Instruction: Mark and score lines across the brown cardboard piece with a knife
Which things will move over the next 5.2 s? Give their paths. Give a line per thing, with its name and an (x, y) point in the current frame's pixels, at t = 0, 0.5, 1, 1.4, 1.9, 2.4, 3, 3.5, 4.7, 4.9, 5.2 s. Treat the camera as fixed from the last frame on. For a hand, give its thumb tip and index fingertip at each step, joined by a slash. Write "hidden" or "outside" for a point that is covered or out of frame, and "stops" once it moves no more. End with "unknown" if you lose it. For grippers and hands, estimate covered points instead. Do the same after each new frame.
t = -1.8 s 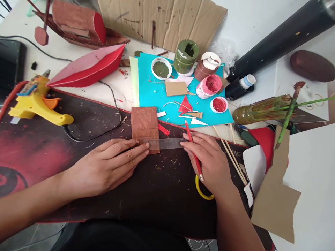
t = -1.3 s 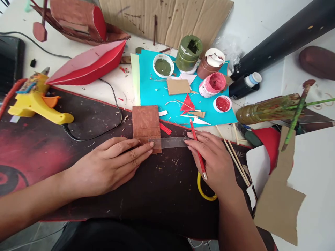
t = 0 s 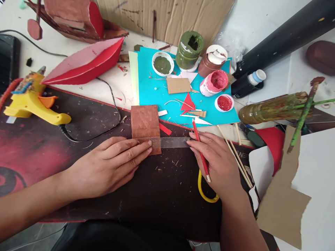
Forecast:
brown painted cardboard piece: (146, 130) (146, 130) (146, 130) (146, 130) (146, 130) (144, 134) (143, 145) (130, 148) (140, 149) stops
clear plastic ruler: (170, 142) (171, 143) (172, 143) (171, 143) (171, 146) (184, 136) (197, 126) (182, 136) (160, 148) stops
red pencil: (201, 151) (203, 150) (203, 150) (203, 152) (202, 157) (217, 155) (230, 155) (213, 159) (183, 160) stops
left hand: (135, 165)/(154, 151) (134, 166)/(155, 151) (136, 166)/(156, 151) (132, 166)/(152, 152) (129, 163)/(149, 153) (120, 133)/(163, 129) (133, 156)/(158, 127) (139, 169)/(127, 129) (125, 167)/(139, 153) (125, 167)/(140, 151) (125, 166)/(138, 150)
right hand: (194, 148)/(185, 142) (196, 148)/(186, 142) (197, 148)/(186, 141) (196, 150)/(186, 143) (198, 154)/(185, 148) (203, 150)/(199, 147) (214, 149)/(210, 146) (197, 153)/(193, 152) (175, 156)/(166, 154) stops

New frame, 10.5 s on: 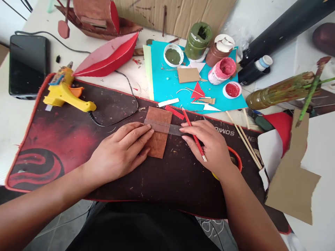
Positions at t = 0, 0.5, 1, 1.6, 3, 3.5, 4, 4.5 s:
clear plastic ruler: (173, 130) (172, 129) (175, 130) (170, 129) (166, 129) stops
red pencil: (194, 135) (196, 135) (226, 130) (189, 114) (183, 116) stops
right hand: (185, 136)/(178, 132) (187, 134)/(180, 131) (211, 126)/(205, 121) (183, 105)/(170, 120) (172, 105)/(166, 121) stops

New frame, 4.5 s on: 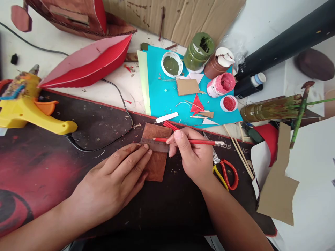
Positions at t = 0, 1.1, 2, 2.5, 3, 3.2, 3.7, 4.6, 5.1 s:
clear plastic ruler: (165, 147) (165, 147) (166, 147) (166, 148) (166, 148) (166, 148) (166, 147) (170, 149) (173, 151)
red pencil: (188, 142) (188, 142) (189, 142) (189, 142) (189, 142) (189, 142) (189, 142) (201, 149) (191, 159)
right hand: (176, 130)/(168, 145) (175, 130)/(167, 145) (175, 131)/(167, 146) (175, 130)/(167, 145) (175, 131)/(167, 146) (174, 132)/(167, 146) (175, 132)/(168, 148) (185, 139)/(174, 143) (176, 159)/(172, 151)

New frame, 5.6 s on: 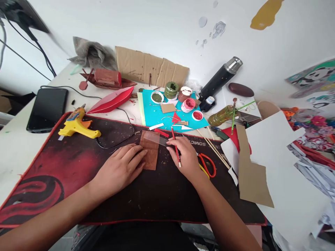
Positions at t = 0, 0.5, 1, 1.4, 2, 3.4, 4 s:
clear plastic ruler: (162, 141) (164, 136) (164, 137) (164, 137) (164, 135) (162, 137) (165, 132)
red pencil: (176, 146) (181, 145) (181, 145) (180, 145) (181, 144) (179, 145) (181, 140)
left hand: (142, 162)/(146, 152) (147, 168)/(148, 152) stops
right hand: (169, 146)/(165, 145) (173, 143)/(172, 143) (172, 143)/(171, 143) (172, 144)/(170, 143) (173, 143)/(172, 142) (171, 143)/(169, 144) (173, 139)/(171, 139)

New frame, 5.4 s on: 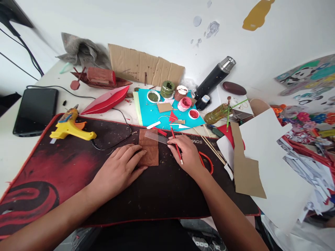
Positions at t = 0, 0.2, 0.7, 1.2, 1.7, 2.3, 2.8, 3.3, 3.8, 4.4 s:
clear plastic ruler: (162, 139) (162, 140) (163, 137) (161, 142) (164, 141) (167, 132) stops
red pencil: (176, 145) (176, 146) (178, 144) (175, 148) (178, 147) (182, 140) (184, 140) (174, 140) (168, 140) (167, 140)
right hand: (170, 145)/(166, 145) (169, 146)/(166, 146) (171, 143)/(168, 144) (168, 147)/(165, 148) (171, 147)/(168, 147) (175, 139)/(173, 139) (177, 136)/(172, 136) (170, 131)/(162, 145) (160, 132)/(156, 141) (158, 132)/(155, 141)

